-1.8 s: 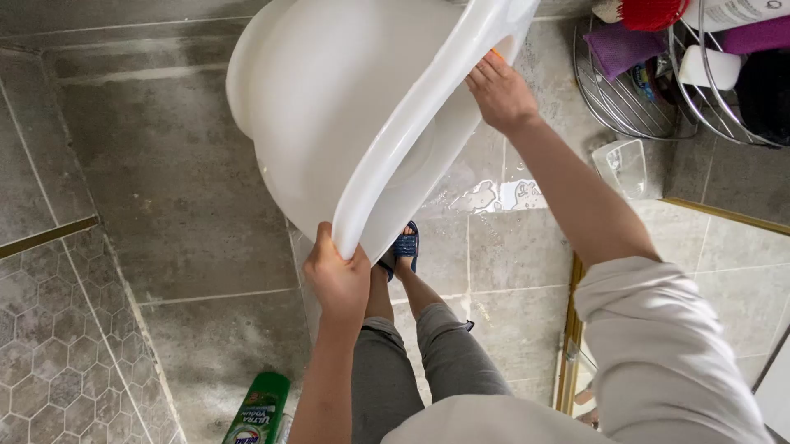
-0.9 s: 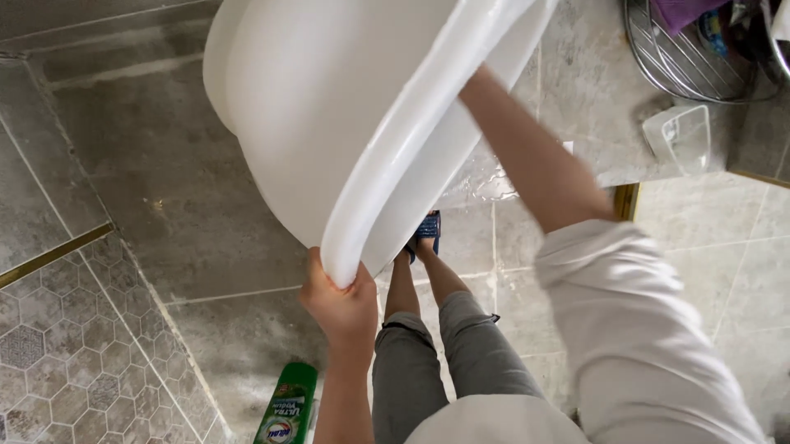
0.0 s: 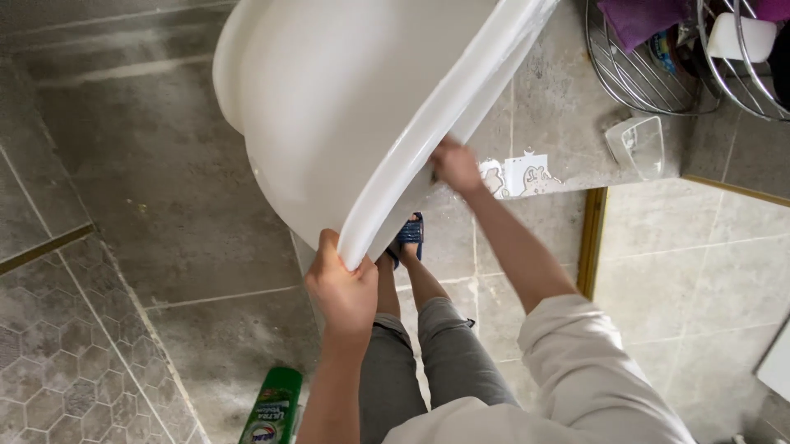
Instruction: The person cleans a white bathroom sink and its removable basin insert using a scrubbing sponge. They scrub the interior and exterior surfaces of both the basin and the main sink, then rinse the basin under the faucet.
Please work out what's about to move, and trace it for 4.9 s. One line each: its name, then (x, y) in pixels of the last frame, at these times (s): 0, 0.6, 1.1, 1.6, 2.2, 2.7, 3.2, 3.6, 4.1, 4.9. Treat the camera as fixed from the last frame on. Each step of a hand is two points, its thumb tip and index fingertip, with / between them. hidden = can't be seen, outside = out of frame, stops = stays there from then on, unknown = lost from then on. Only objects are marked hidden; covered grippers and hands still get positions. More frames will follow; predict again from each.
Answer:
large white basin: (370, 105) (374, 95) (386, 90) (393, 96) (394, 94) (408, 88) (406, 101) (419, 89) (412, 89) (356, 128)
green and orange scrubbing sponge: (436, 166) (398, 214) hidden hidden (400, 218) (444, 170) (499, 111) (390, 214) (468, 132) (439, 148)
left hand: (349, 258)/(343, 255) (359, 259)/(354, 256) (366, 262)/(363, 260) (364, 256)/(358, 254) (371, 251)/(367, 239) (375, 257)/(373, 248) (375, 250)/(374, 238) (374, 243)/(369, 232) (373, 242)/(369, 235) (339, 166)/(342, 134)
right hand: (431, 162)/(429, 155) (406, 204)/(403, 199) (462, 121)/(460, 115) (456, 144)/(456, 139) (390, 218)/(387, 212) (464, 145)/(467, 138) (499, 121)/(497, 117) (381, 211)/(380, 211) (462, 164)/(455, 144) (444, 172)/(428, 156)

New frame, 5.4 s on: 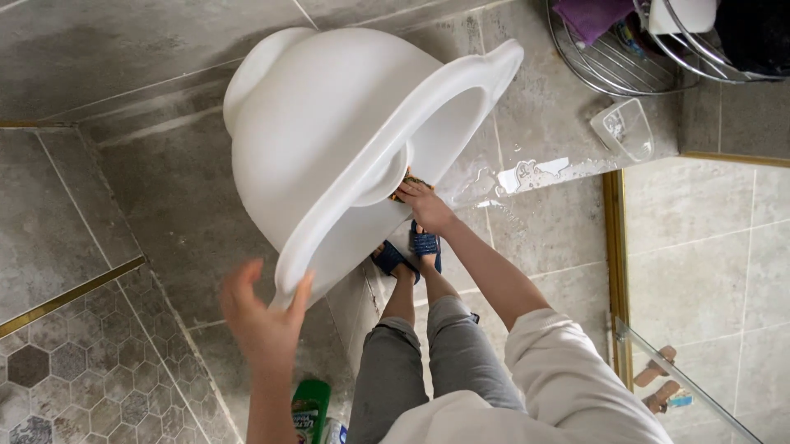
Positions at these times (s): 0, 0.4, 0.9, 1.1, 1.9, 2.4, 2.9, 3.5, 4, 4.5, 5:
large white basin: (364, 154) (362, 139) (392, 141) (383, 146) (382, 138) (364, 145) (375, 134) (340, 196) (363, 166) (429, 180) (427, 177)
green and orange scrubbing sponge: (409, 189) (429, 99) (413, 137) (407, 152) (380, 217) (422, 176) (358, 241) (430, 134) (435, 153) (367, 194) (383, 226)
left hand: (306, 276)/(260, 262) (322, 274)/(293, 285) (341, 272)/(314, 289) (336, 270)/(313, 283) (332, 266)/(315, 273) (317, 269)/(306, 279) (336, 261)/(314, 271) (269, 276)/(248, 279) (274, 273)/(269, 275) (311, 279)/(305, 279) (312, 274)/(302, 270)
right hand: (416, 205)/(392, 189) (431, 111)/(425, 94) (368, 253)/(369, 229) (343, 277)/(326, 252) (358, 266)/(369, 225) (409, 217)/(404, 181) (340, 257)/(329, 238) (437, 176)/(425, 139) (422, 176)/(428, 180) (364, 200)/(367, 184) (391, 241)/(392, 235)

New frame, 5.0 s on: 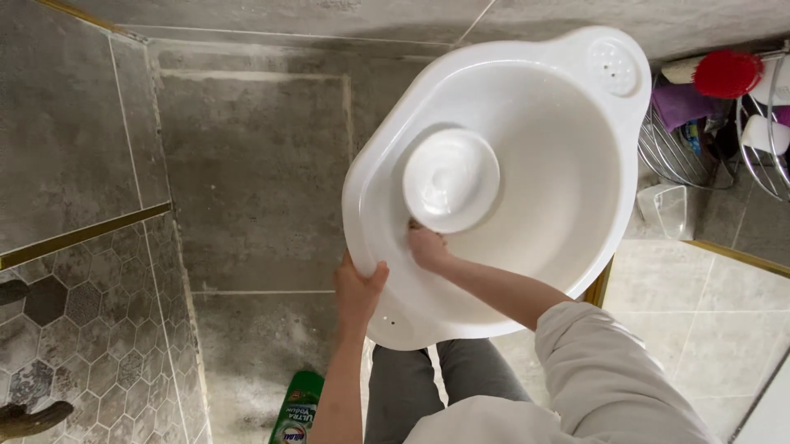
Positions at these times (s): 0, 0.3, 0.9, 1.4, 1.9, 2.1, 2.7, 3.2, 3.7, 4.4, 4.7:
large white basin: (491, 191) (492, 180) (486, 181) (498, 177) (494, 182) (488, 193) (484, 199) (474, 209) (467, 191) (489, 188) (504, 199)
green and orange scrubbing sponge: (416, 226) (388, 155) (395, 126) (381, 217) (391, 109) (477, 50) (576, 87) (585, 93) (534, 37) (573, 78) (449, 105)
left hand: (387, 259)/(367, 251) (388, 259)/(347, 231) (388, 263)/(349, 236) (396, 257)/(360, 230) (376, 243)/(351, 231) (375, 247)/(355, 238) (381, 254)/(356, 240) (372, 256)/(354, 250) (371, 256)/(349, 241) (385, 258)/(362, 247) (418, 297)/(397, 275)
right hand: (421, 243)/(422, 237) (389, 149)/(396, 144) (402, 130)/(418, 112) (372, 222)/(371, 204) (400, 130)/(388, 115) (495, 73)/(474, 42) (582, 85)/(585, 65) (568, 104)/(605, 82) (542, 65)/(529, 22) (575, 95)/(575, 75) (449, 119)/(457, 108)

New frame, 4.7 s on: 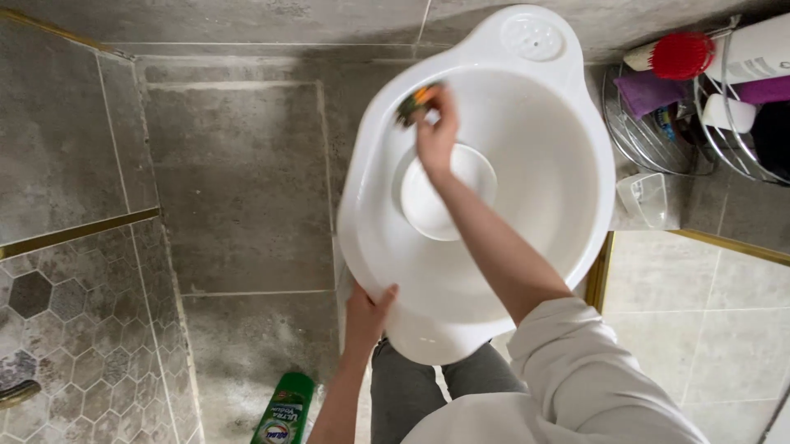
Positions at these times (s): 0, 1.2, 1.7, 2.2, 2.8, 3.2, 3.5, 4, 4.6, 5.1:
large white basin: (475, 191) (486, 177) (481, 174) (500, 194) (481, 199) (472, 194) (476, 197) (485, 200) (477, 199) (473, 183)
green and orange scrubbing sponge: (416, 105) (421, 198) (372, 194) (408, 232) (382, 244) (377, 238) (380, 208) (375, 197) (369, 194) (396, 165)
left hand: (397, 288)/(379, 270) (369, 214)/(366, 233) (358, 220)/(372, 238) (380, 230)/(357, 233) (366, 214)/(344, 221) (361, 216)/(343, 230) (370, 226)/(351, 238) (357, 215)/(358, 236) (349, 224)/(352, 251) (350, 231)/(353, 255)
right hand: (418, 118)/(424, 107) (425, 211)/(424, 208) (373, 200)/(368, 187) (422, 239)/(405, 224) (388, 248)/(382, 241) (380, 246)/(375, 240) (376, 228)/(374, 211) (386, 199)/(371, 186) (381, 186)/(373, 174) (379, 155)/(395, 156)

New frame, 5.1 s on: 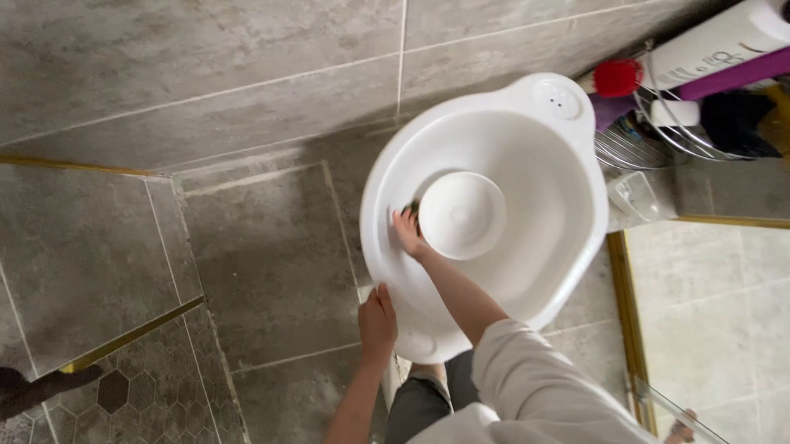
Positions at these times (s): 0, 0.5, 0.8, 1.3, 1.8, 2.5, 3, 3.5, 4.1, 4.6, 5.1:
large white basin: (484, 216) (493, 202) (487, 213) (484, 201) (488, 215) (477, 213) (482, 218) (473, 213) (474, 212) (472, 216) (448, 216)
green and orange scrubbing sponge: (411, 216) (431, 306) (417, 314) (399, 317) (397, 306) (390, 296) (488, 327) (449, 325) (399, 305) (477, 323) (514, 324)
left hand: (383, 284)/(391, 307) (369, 286)/(396, 287) (382, 314)/(402, 299) (367, 295)/(379, 287) (367, 295)/(383, 289) (355, 290)/(368, 277) (358, 278)/(360, 280) (347, 272)/(353, 280) (347, 275)/(354, 281) (343, 263)/(348, 270) (365, 271)/(343, 283)
right hand: (394, 211)/(408, 208) (438, 330)/(425, 313) (412, 368)/(405, 322) (393, 374)/(387, 328) (396, 366)/(382, 317) (396, 315)/(384, 301) (496, 346)/(479, 335) (449, 350)/(440, 341) (394, 316)/(404, 290) (478, 329)/(478, 308) (508, 325)/(509, 309)

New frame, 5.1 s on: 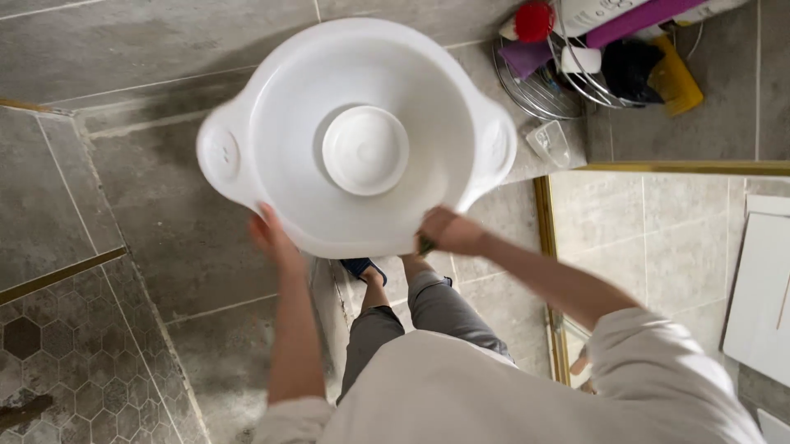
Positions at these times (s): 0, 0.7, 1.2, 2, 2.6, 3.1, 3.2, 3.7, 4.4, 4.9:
large white basin: (358, 138) (336, 135) (358, 149) stops
small white bowl: (365, 150) (365, 150) (339, 149) (266, 145) (278, 158) (335, 140) (346, 151) (364, 145) (368, 89) (352, 109)
green and orange scrubbing sponge: (425, 242) (432, 170) (367, 134) (358, 155) (363, 137) (316, 101) (306, 113) (351, 91) (295, 102) (346, 152)
left hand: (264, 185)/(252, 204) (303, 213)/(273, 218) (324, 175)/(301, 166) (256, 186)/(259, 193) (251, 187)/(244, 182) (295, 189)/(263, 149) (298, 190)/(265, 145) (296, 185)/(261, 141) (283, 146)/(272, 116) (287, 165)/(265, 135)
right hand: (420, 242)/(420, 228) (437, 177)/(436, 166) (371, 136)/(372, 132) (359, 157)/(361, 158) (372, 144)/(372, 134) (330, 114)/(327, 94) (315, 123)/(306, 99) (359, 95)/(343, 85) (300, 134)/(294, 130) (352, 151)/(337, 141)

